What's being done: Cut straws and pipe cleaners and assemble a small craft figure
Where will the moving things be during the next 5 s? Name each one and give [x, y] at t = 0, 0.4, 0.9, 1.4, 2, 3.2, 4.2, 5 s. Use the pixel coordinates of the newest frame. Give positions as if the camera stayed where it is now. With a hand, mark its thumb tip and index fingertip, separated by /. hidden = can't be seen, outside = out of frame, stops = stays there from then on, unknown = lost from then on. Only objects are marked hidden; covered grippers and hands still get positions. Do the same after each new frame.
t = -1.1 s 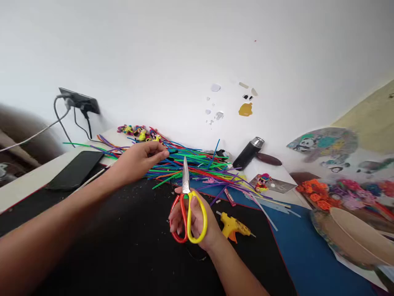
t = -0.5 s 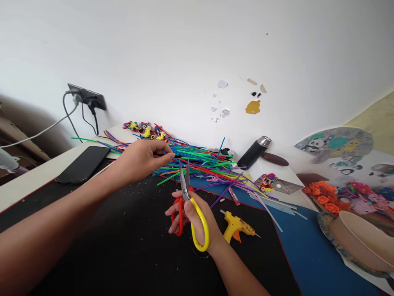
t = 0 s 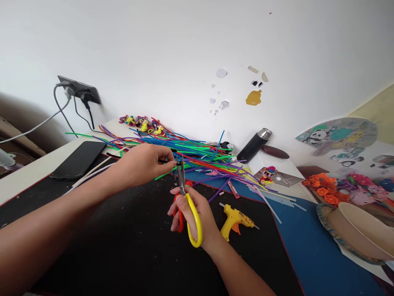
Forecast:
red and yellow handled scissors: [184, 201] [185, 201] [185, 201] [179, 207] [174, 212] [201, 191] [196, 194] [195, 194]
black pipe cleaner: [174, 163] [175, 168] [176, 170] [106, 155] [115, 157] [124, 168] [127, 167] [123, 168]
left hand: [176, 164]/[167, 169] [176, 167]/[168, 173] [178, 170]/[168, 175] [167, 177]/[159, 183] [164, 185]/[162, 190] [170, 193]/[173, 190] [169, 186]/[168, 187] [169, 188]/[166, 188]
right hand: [176, 193]/[171, 194] [175, 193]/[171, 196] [174, 192]/[171, 198] [162, 201]/[166, 210] [161, 207]/[164, 214] [194, 180]/[191, 187] [187, 184]/[184, 190] [186, 184]/[184, 190]

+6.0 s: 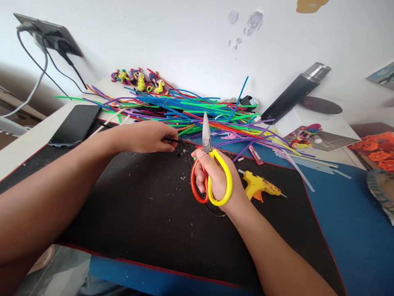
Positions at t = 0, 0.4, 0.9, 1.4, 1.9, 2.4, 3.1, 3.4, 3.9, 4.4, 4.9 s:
red and yellow handled scissors: [209, 160] [207, 160] [205, 162] [206, 160] [179, 185] [162, 196] stops
black pipe cleaner: [166, 139] [123, 133] [123, 133] [171, 123] [153, 70] [182, 121] [191, 148] [188, 150] [175, 126] [130, 145] [143, 114]
left hand: [174, 148]/[171, 149] [179, 157]/[179, 154] [178, 157]/[179, 158] [180, 128]/[180, 132] [159, 78]/[169, 84] [188, 120]/[174, 130] [200, 151]/[185, 160] [203, 133]/[196, 134] [213, 134]/[205, 137] [215, 153]/[208, 145] [217, 134]/[199, 141]
right hand: [193, 148]/[194, 158] [193, 148]/[193, 159] [188, 150]/[192, 161] [189, 149]/[190, 160] [160, 191]/[170, 183] [174, 172]/[172, 171] [199, 148]/[199, 151] [202, 145]/[202, 154] [213, 137]/[210, 151] [214, 137]/[211, 149] [218, 135]/[212, 148]

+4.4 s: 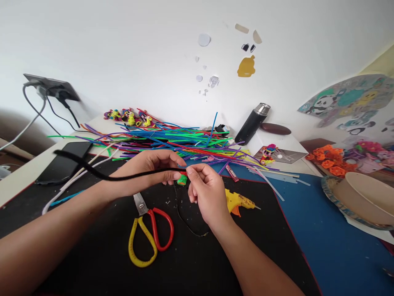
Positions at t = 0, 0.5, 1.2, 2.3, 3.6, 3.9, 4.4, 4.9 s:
black pipe cleaner: [120, 178] [131, 154] [130, 160] [138, 138] [139, 148] [140, 148] [143, 145] [139, 143]
left hand: [187, 177]/[185, 170] [186, 163]/[176, 169] [189, 168]/[180, 171] [186, 169]/[176, 173] [188, 173]/[179, 174] [184, 173]/[178, 175] [182, 172]/[177, 177] [189, 169]/[175, 173]
right hand: [186, 165]/[188, 173] [189, 163]/[188, 172] [188, 165]/[190, 171] [180, 180]/[183, 188] [184, 172]/[189, 179] [181, 178]/[187, 185] [178, 180]/[181, 184] [183, 170]/[185, 176]

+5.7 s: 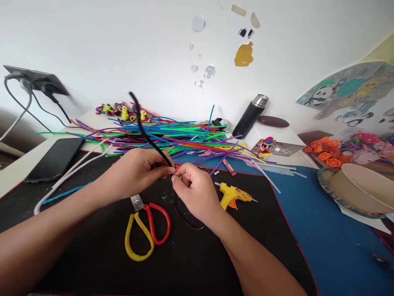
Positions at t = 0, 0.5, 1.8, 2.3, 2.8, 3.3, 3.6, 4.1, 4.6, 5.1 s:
black pipe cleaner: [146, 136] [133, 130] [128, 136] [129, 131] [129, 133] [159, 134] [137, 123] [140, 126] [150, 137] [142, 127]
left hand: [174, 170]/[170, 174] [182, 158]/[166, 169] [170, 170]/[168, 173] [177, 164]/[167, 168] [178, 167]/[169, 169] [170, 170]/[165, 174] [173, 162]/[163, 167] [176, 165]/[167, 168] [169, 174]/[167, 179] [171, 164]/[160, 167]
right hand: [173, 179]/[176, 182] [174, 167]/[177, 173] [173, 175]/[177, 180] [174, 168]/[178, 172] [176, 168]/[179, 172] [171, 181]/[172, 183] [171, 170]/[174, 175] [173, 170]/[176, 174] [168, 184]/[171, 188] [169, 174]/[171, 179]

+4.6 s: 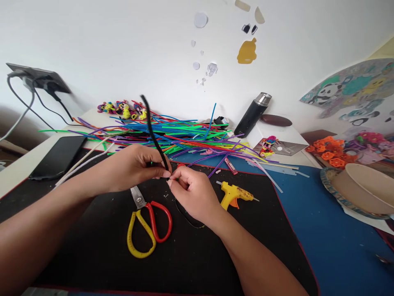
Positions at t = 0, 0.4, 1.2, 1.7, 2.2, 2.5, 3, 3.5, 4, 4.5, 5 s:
black pipe cleaner: [152, 135] [144, 125] [143, 138] [143, 138] [143, 138] [138, 144] [128, 150] [129, 151] [129, 153] [135, 149] [125, 142]
left hand: [170, 173]/[168, 177] [172, 162]/[162, 166] [161, 167]/[147, 173] [162, 166]/[147, 174] [163, 165]/[148, 175] [160, 163]/[149, 172] [161, 166]/[156, 175] [166, 169]/[162, 174] [168, 171]/[161, 180] [169, 178]/[162, 183] [160, 161]/[147, 171]
right hand: [170, 182]/[173, 186] [170, 172]/[173, 177] [163, 177]/[167, 185] [165, 174]/[168, 182] [165, 173]/[167, 183] [167, 172]/[169, 181] [168, 172]/[171, 178] [167, 174]/[171, 177] [168, 177]/[171, 182] [169, 189]/[170, 193] [166, 178]/[169, 185]

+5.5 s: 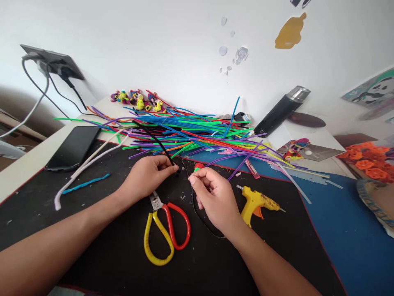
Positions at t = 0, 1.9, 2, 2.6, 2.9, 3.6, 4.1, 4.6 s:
red and yellow handled scissors: [163, 218] [158, 215] [160, 214] [159, 212] [164, 213] [183, 186] [184, 182] [184, 195]
black pipe cleaner: [158, 141] [130, 127] [127, 125] [118, 130] [119, 130] [123, 131] [130, 135] [133, 138]
left hand: [182, 166]/[171, 176] [171, 155]/[161, 161] [168, 153]/[159, 158] [155, 144]/[149, 146] [158, 146]/[150, 148] [161, 142]/[157, 146] [163, 144]/[163, 150] [164, 148]/[166, 152]
right hand: [188, 177]/[190, 185] [159, 233]/[162, 225] [158, 234]/[162, 224] [160, 235]/[159, 211] [152, 244]/[161, 212] [166, 198]/[177, 185] [173, 191]/[181, 182] [168, 200]/[167, 191]

